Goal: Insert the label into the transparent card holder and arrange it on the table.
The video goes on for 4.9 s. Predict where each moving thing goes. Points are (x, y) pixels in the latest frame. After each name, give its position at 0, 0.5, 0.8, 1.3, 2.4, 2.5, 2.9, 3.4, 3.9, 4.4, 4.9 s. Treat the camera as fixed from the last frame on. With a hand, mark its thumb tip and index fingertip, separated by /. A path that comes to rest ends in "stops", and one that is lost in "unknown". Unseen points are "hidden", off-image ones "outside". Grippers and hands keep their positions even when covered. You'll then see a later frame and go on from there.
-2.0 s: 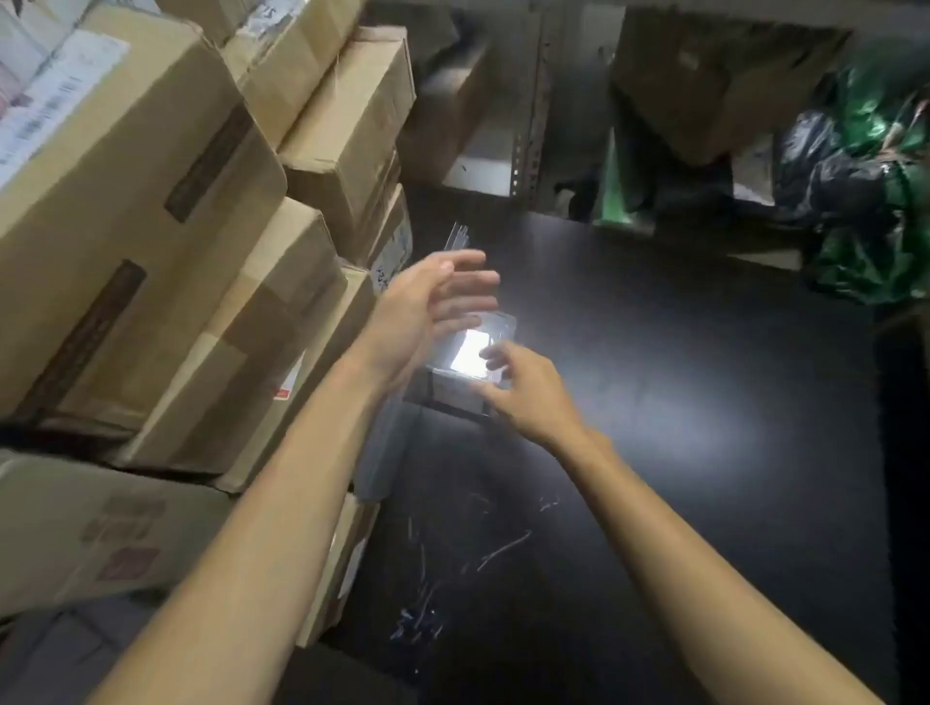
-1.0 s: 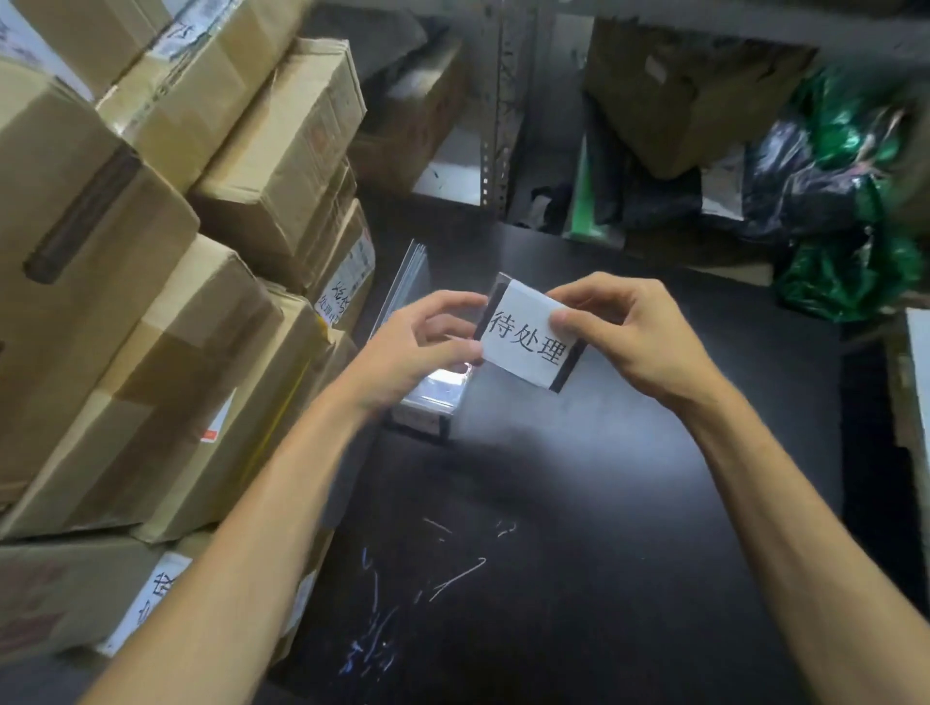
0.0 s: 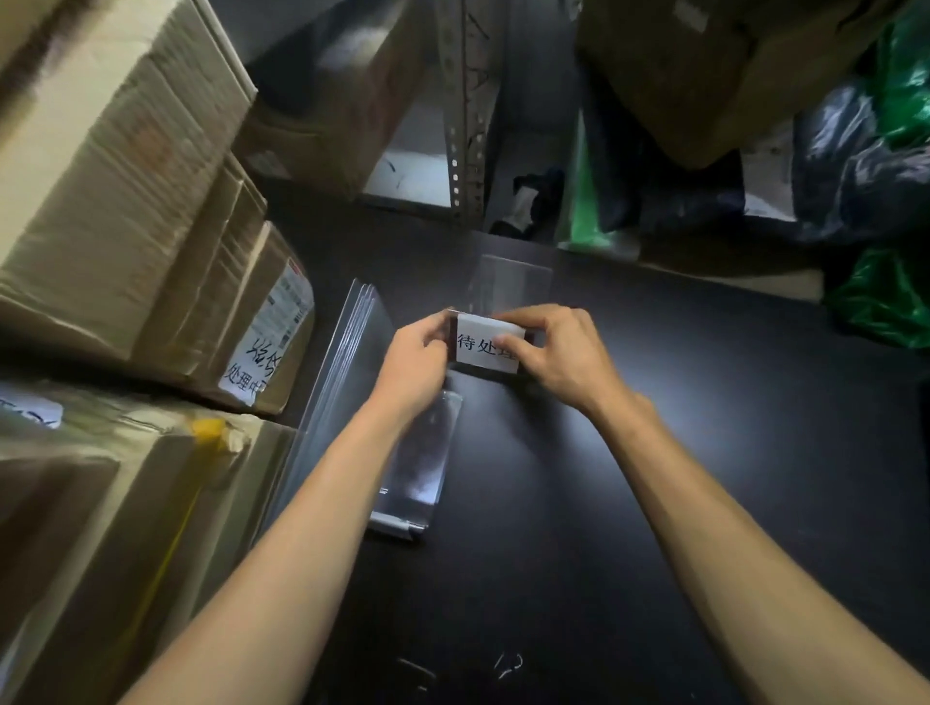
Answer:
clear card holder labeled 待处理: (496, 326) (491, 323) (481, 327) (466, 318) stops
clear card holder labeled 处理中: (418, 465) (418, 465) (418, 465) (418, 465) (421, 456) (420, 460) (529, 453) (660, 444) (689, 377) (667, 410) (604, 346)
left hand: (430, 357)/(470, 324) (436, 362)/(452, 324) (437, 366)/(452, 330) (431, 364)/(419, 320) (398, 404)/(438, 396) (398, 400)/(438, 393) (458, 438)/(494, 428) (630, 479)/(642, 421) (669, 430)/(663, 399) (636, 401)/(655, 395) (553, 347)/(581, 348)
right hand: (500, 338)/(492, 322) (495, 338)/(489, 324) (483, 340)/(481, 322) (472, 338)/(471, 302) (412, 528)/(389, 498) (413, 522)/(393, 498) (557, 454)/(527, 434) (721, 437)/(700, 427) (722, 428)/(711, 393) (719, 434)/(698, 397) (642, 371)/(638, 345)

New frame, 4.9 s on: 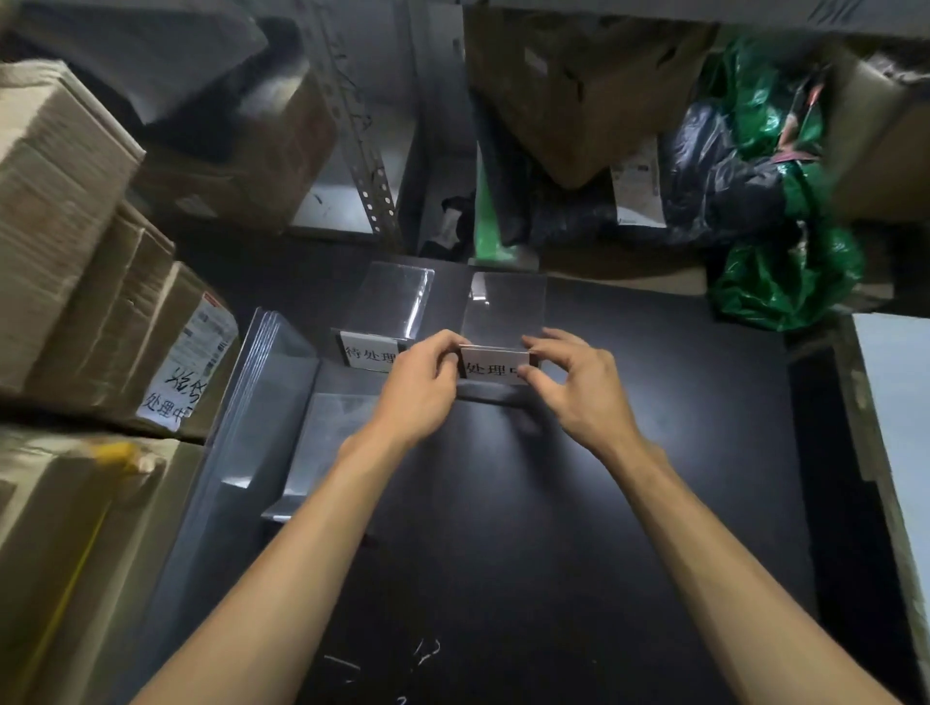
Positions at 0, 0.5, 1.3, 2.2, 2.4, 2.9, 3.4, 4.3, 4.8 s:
clear card holder labeled 已完成: (323, 458) (323, 458) (323, 458) (332, 491) (389, 457) (597, 406) (674, 372) (629, 372) (622, 371)
left hand: (446, 355)/(471, 354) (442, 365)/(460, 340) (384, 373)/(414, 359) (305, 440)/(319, 416) (355, 434)/(357, 405) (571, 433)/(546, 369) (625, 373)/(646, 373) (590, 385)/(614, 373) (577, 387)/(600, 371)
right hand: (525, 370)/(524, 347) (510, 369)/(510, 348) (461, 370)/(461, 366) (326, 468)/(312, 468) (385, 429)/(361, 425) (626, 405)/(631, 393) (700, 389)/(699, 373) (650, 400)/(647, 392) (647, 397)/(638, 390)

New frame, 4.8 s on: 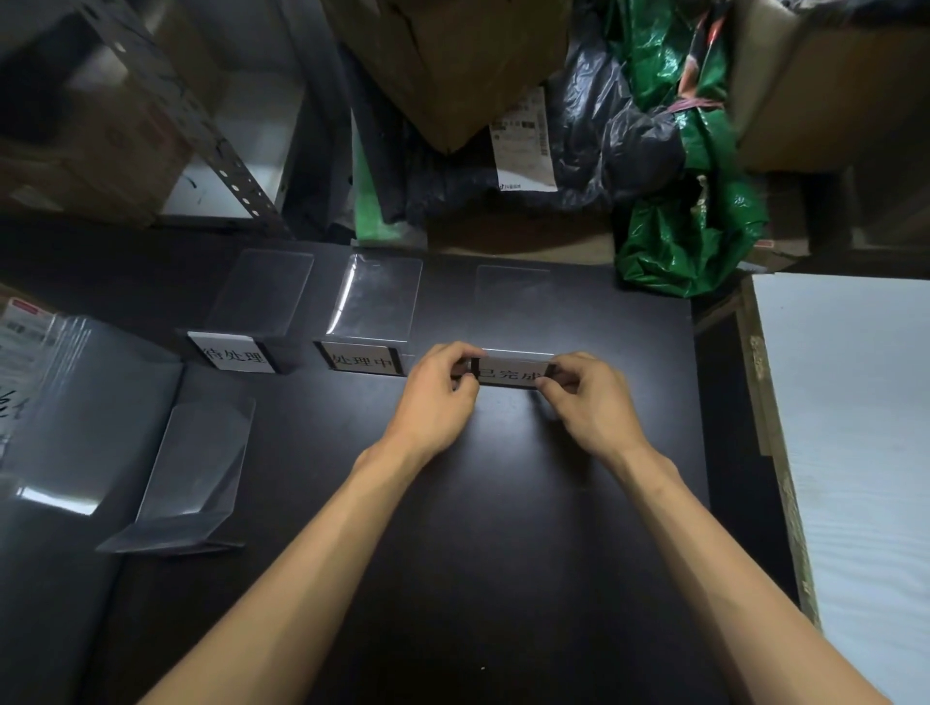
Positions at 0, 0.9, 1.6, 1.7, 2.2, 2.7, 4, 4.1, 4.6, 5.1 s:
clear card holder labeled 异常件: (189, 494) (189, 494) (189, 494) (189, 494) (180, 527) (181, 521) (671, 404) (667, 400) (652, 372) (656, 366)
left hand: (461, 375)/(487, 355) (441, 374)/(452, 346) (186, 462)/(216, 450) (134, 484)/(160, 473) (79, 515)/(117, 486) (128, 506)/(131, 464) (636, 380)/(658, 366) (632, 379)/(651, 366) (612, 366)/(637, 352) (628, 359)/(649, 348)
right hand: (542, 379)/(534, 372) (567, 396)/(559, 363) (341, 432)/(339, 431) (243, 486)/(252, 471) (182, 541)/(162, 519) (180, 512)/(160, 496) (719, 407)/(710, 378) (705, 399)/(701, 374) (679, 375)/(677, 359) (689, 370)/(686, 351)

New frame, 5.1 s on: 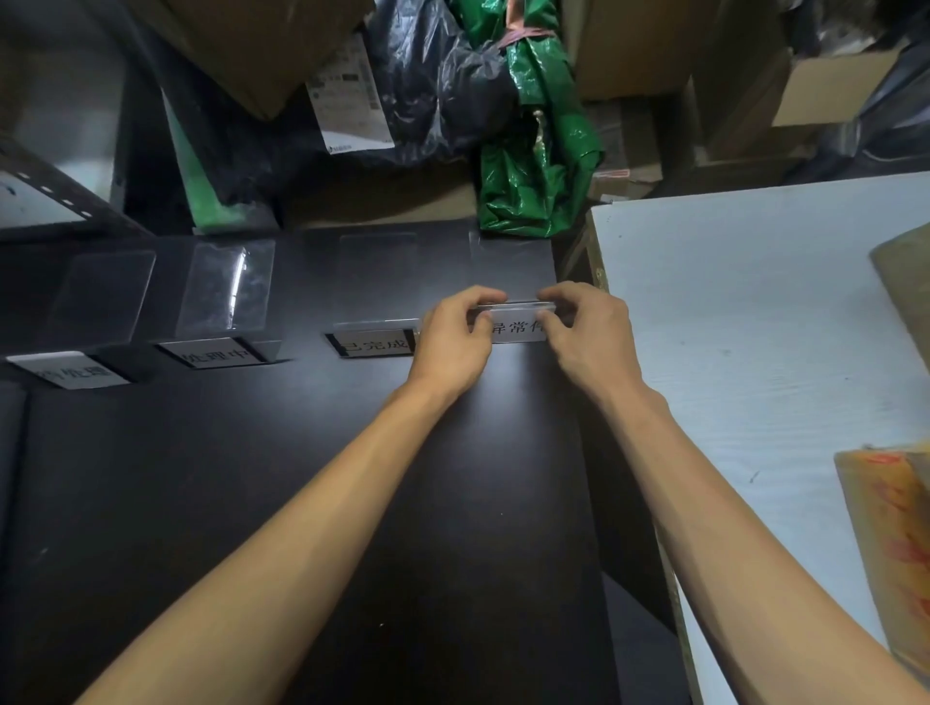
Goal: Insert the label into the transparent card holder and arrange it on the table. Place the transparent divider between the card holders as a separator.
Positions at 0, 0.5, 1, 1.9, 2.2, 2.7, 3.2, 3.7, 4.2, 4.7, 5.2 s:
left hand: (483, 310)/(503, 296) (479, 319)/(502, 302) (474, 329)/(500, 302) (471, 321)/(510, 292) (367, 393)/(424, 371) unknown
right hand: (542, 312)/(540, 294) (542, 316)/(540, 298) (540, 318)/(535, 300) (601, 275)/(562, 267) (500, 326)/(460, 330) unknown

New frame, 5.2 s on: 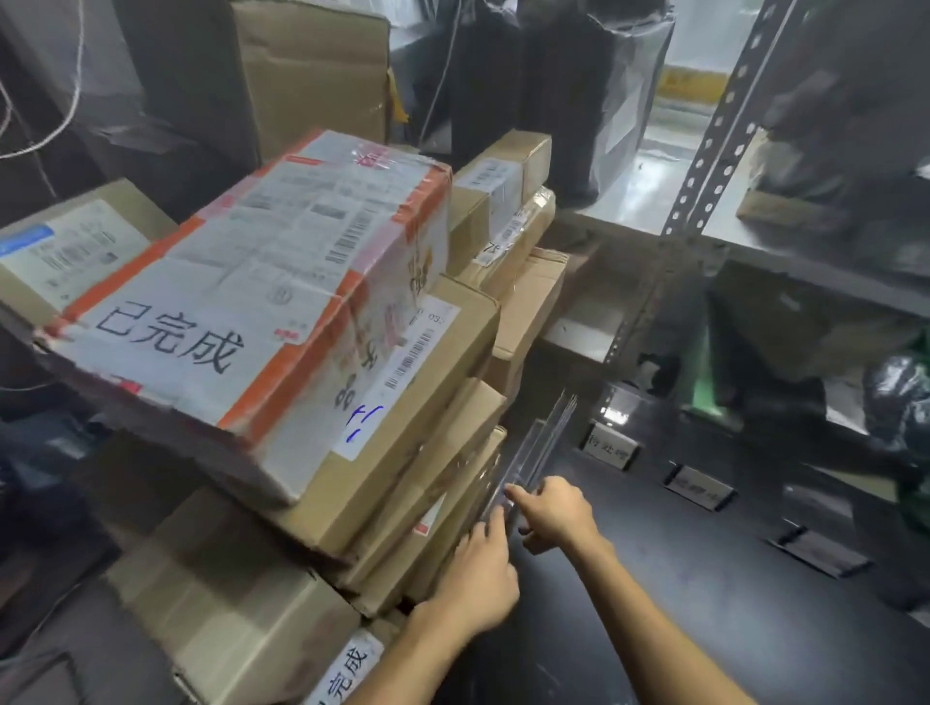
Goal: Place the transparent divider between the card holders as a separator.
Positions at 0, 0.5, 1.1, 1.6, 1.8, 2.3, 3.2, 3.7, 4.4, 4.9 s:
long transparent L-shaped divider: (532, 468) (536, 471) (531, 477) (532, 449) (550, 438) (675, 456) (685, 451) (688, 451) (683, 528) (683, 528)
long transparent L-shaped divider: hidden hidden hidden hidden hidden (513, 498) (513, 498) (513, 498) (534, 464) (533, 456)
left hand: (504, 557)/(497, 494) (507, 551)/(514, 522) (499, 544)/(516, 521) (507, 499)/(512, 461) (528, 483)/(531, 437) (641, 546)/(665, 466) (665, 536)/(682, 516) (679, 519)/(677, 496) (513, 514)/(521, 482) (515, 514)/(528, 477)
right hand: (512, 484)/(526, 522) (533, 489)/(541, 498) (524, 488)/(529, 489) (536, 440)/(549, 446) (557, 417)/(572, 431) (677, 447)/(730, 377) (677, 478)/(699, 448) (667, 466)/(687, 451) (516, 468)/(531, 482) (534, 459)/(540, 461)

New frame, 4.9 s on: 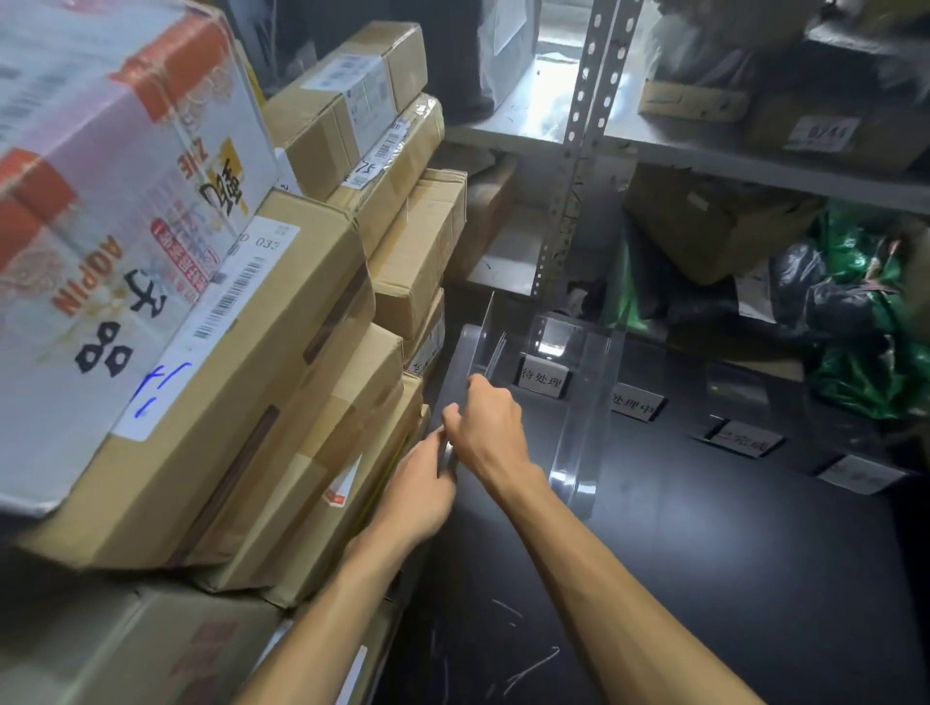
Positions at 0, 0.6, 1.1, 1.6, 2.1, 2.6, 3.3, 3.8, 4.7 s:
long transparent L-shaped divider: (462, 400) (558, 377) (565, 522) (551, 572) (553, 597) (548, 595) (537, 611) (538, 599) (535, 639)
nested transparent L-shaped dividers: (487, 371) (487, 371) (487, 371) (487, 371) (487, 371) (500, 504) (481, 492) (478, 492) (472, 495)
left hand: (446, 462)/(457, 422) (533, 470)/(549, 398) (574, 591)/(588, 514) (572, 608)/(577, 560) (476, 530)/(478, 483) (436, 526)/(433, 491) (425, 519)/(427, 487) (422, 519)/(426, 490) (427, 520)/(433, 498)
right hand: (459, 402)/(466, 403) (571, 386)/(576, 368) (598, 498)/(598, 490) (573, 533)/(574, 515) (582, 546)/(598, 540) (572, 552)/(585, 542) (571, 554)/(580, 553) (569, 553)/(574, 539) (492, 523)/(505, 518)

